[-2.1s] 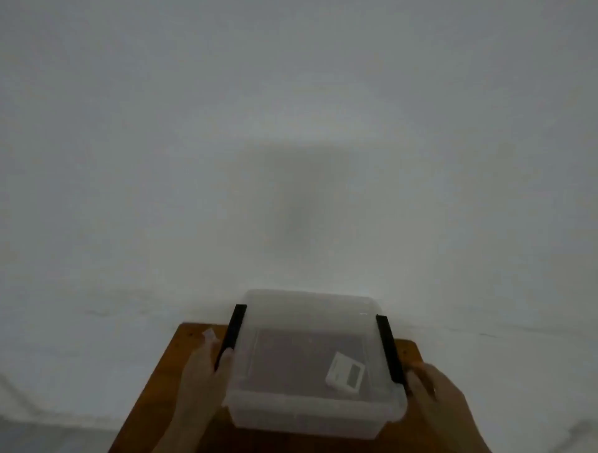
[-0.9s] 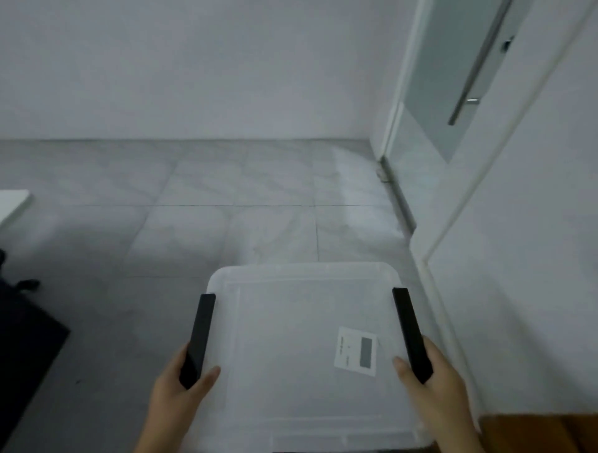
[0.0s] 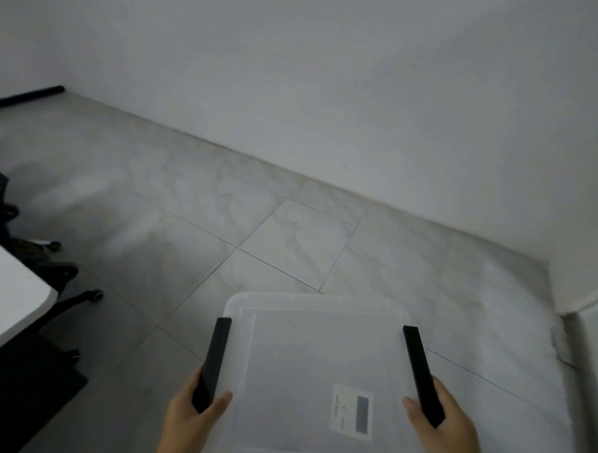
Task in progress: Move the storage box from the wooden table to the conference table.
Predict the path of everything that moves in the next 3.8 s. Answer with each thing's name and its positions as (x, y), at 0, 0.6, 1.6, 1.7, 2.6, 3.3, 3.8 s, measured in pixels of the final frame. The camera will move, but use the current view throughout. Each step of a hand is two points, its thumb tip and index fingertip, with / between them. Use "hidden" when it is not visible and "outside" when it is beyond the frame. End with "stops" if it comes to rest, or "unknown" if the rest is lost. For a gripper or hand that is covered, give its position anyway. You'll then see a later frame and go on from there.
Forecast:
clear plastic storage box with black latches: (316, 388) (279, 178) (150, 99) (144, 99) (44, 64) outside outside
clear plastic box lid: (316, 378) (278, 176) (148, 98) (142, 98) (43, 63) outside outside
small white digital hygrometer: (352, 412) (300, 190) (166, 106) (160, 105) (60, 70) (11, 60) outside
left hand: (232, 393)/(215, 359) (240, 191)/(228, 187) (126, 108)/(113, 108) (120, 108)/(108, 108) (20, 68)/(9, 68) outside outside
right hand: (400, 398)/(415, 371) (315, 171)/(321, 163) (173, 91)/(174, 87) (165, 90)/(167, 87) (66, 60)/(68, 58) (13, 49)/(16, 48) outside

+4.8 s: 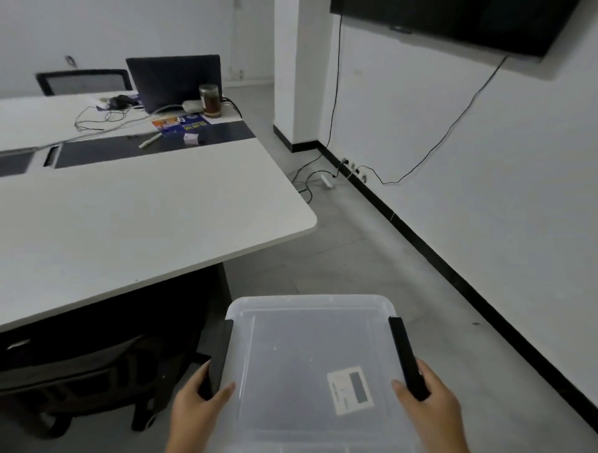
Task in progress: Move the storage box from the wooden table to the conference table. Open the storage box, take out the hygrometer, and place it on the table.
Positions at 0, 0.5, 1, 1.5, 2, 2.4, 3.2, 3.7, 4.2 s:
clear plastic storage box with black latches: (315, 383) (260, 235) (229, 198) (222, 202) (222, 199) (222, 201) (224, 196) stops
clear plastic box lid: (314, 371) (257, 210) (224, 173) (216, 179) (216, 176) (216, 178) (216, 176) (217, 175) (211, 163)
small white digital hygrometer: (349, 390) (285, 235) (251, 204) (249, 209) stops
left hand: (234, 387)/(217, 359) (197, 243)/(181, 231) (179, 189)/(171, 183) (211, 174)/(206, 184) (210, 177)/(202, 183) (210, 176)/(203, 185) (156, 190)/(158, 194) (164, 194)/(163, 200) (152, 193)/(147, 198)
right hand: (390, 382)/(404, 356) (310, 207)/(315, 194) (268, 178)/(272, 170) (265, 172)/(272, 171) (266, 168)/(267, 171) (273, 169)/(269, 173) (215, 182)/(229, 199) (251, 171)/(260, 178) (252, 148)/(264, 165)

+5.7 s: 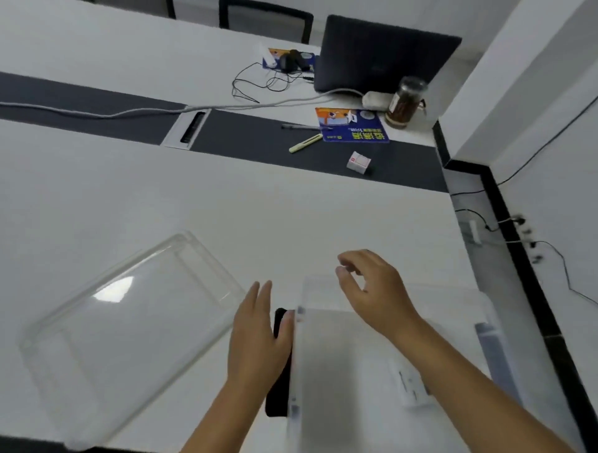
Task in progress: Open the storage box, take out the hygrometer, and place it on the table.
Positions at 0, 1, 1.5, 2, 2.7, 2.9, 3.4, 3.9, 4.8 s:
small white digital hygrometer: (413, 385) (419, 337) (429, 348) (425, 354) (411, 363) (410, 362) (410, 342) (409, 356) (415, 287)
left hand: (285, 304)/(262, 272) (369, 311)/(363, 278) (411, 350)/(418, 333) (415, 393)/(393, 335) (433, 414)/(414, 359) (423, 408)/(405, 353) (408, 383)/(396, 323) (408, 387)/(433, 327) (402, 274)/(421, 265)
right hand: (336, 270)/(332, 260) (429, 368)/(415, 330) (483, 381)/(402, 345) (471, 362)/(402, 351) (427, 375)/(383, 340) (435, 371)/(387, 346) (464, 352)/(397, 344) (414, 332)/(410, 332) (440, 299)/(416, 294)

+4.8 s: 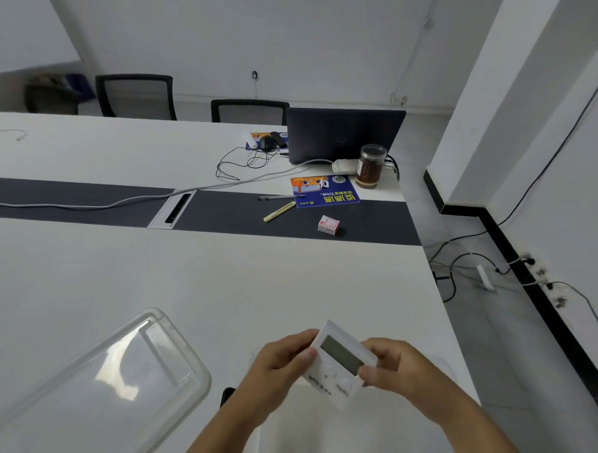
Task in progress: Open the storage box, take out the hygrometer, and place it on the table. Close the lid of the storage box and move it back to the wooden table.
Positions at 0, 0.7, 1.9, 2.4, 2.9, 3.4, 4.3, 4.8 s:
clear plastic box lid: (98, 397) (98, 397) (98, 397) (74, 430) (106, 356) (353, 441) outside outside
small white digital hygrometer: (339, 363) (329, 270) (318, 256) stops
left hand: (316, 352)/(341, 339) (279, 334)/(285, 335) (197, 351)/(196, 336) outside (11, 443)/outside (240, 411)/(221, 441) (241, 411)/(231, 394) (242, 399)/(233, 386)
right hand: (357, 377)/(344, 371) (333, 263)/(339, 269) (248, 299)/(258, 285) (149, 374)/(175, 346) (209, 286)/(221, 284) (460, 392)/(470, 416) (469, 445)/outside (468, 452)/outside

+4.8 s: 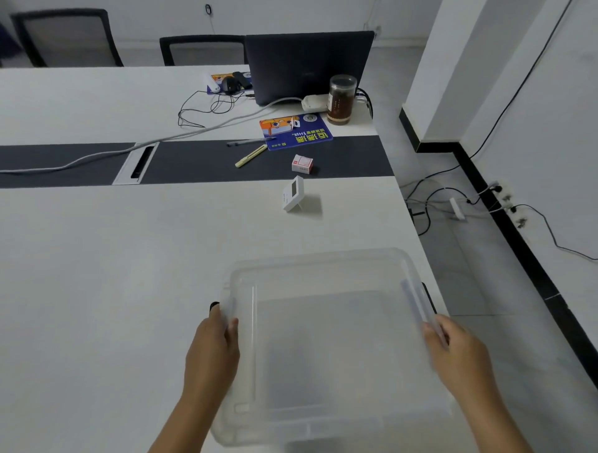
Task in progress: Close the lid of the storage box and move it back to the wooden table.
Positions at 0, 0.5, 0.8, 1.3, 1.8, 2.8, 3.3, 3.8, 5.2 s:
clear plastic storage box with black latches: (334, 360) (321, 339) (318, 339) (316, 337) (318, 336) (322, 335) (313, 336) (320, 338) hidden
clear plastic box lid: (329, 344) (321, 324) (318, 323) (317, 323) (309, 327) (309, 323) (301, 321) (318, 333) hidden
left hand: (229, 317)/(220, 310) (320, 311)/(308, 301) (318, 311)/(306, 300) (311, 303)/(299, 301) (231, 333)/(192, 327) (237, 330)/(213, 337) (234, 345)/(217, 317) (240, 376)/(202, 356) unknown
right hand: (425, 325)/(430, 341) (407, 306)/(444, 298) (399, 309)/(424, 305) (397, 309)/(422, 311) (303, 332)/(303, 271) (294, 306)/(309, 296) (400, 330)/(419, 301) (397, 306)/(397, 276) unknown

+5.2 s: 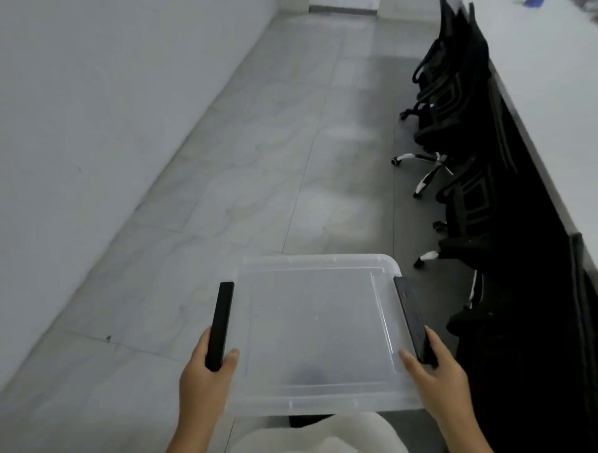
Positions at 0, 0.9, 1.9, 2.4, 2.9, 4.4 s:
clear plastic storage box with black latches: (318, 341) (289, 77) outside outside outside outside
clear plastic box lid: (317, 330) (289, 74) outside outside outside outside
left hand: (239, 351)/(219, 324) (252, 74)/(244, 69) outside outside outside outside
right hand: (398, 354)/(418, 324) (323, 84)/(335, 80) outside outside outside outside

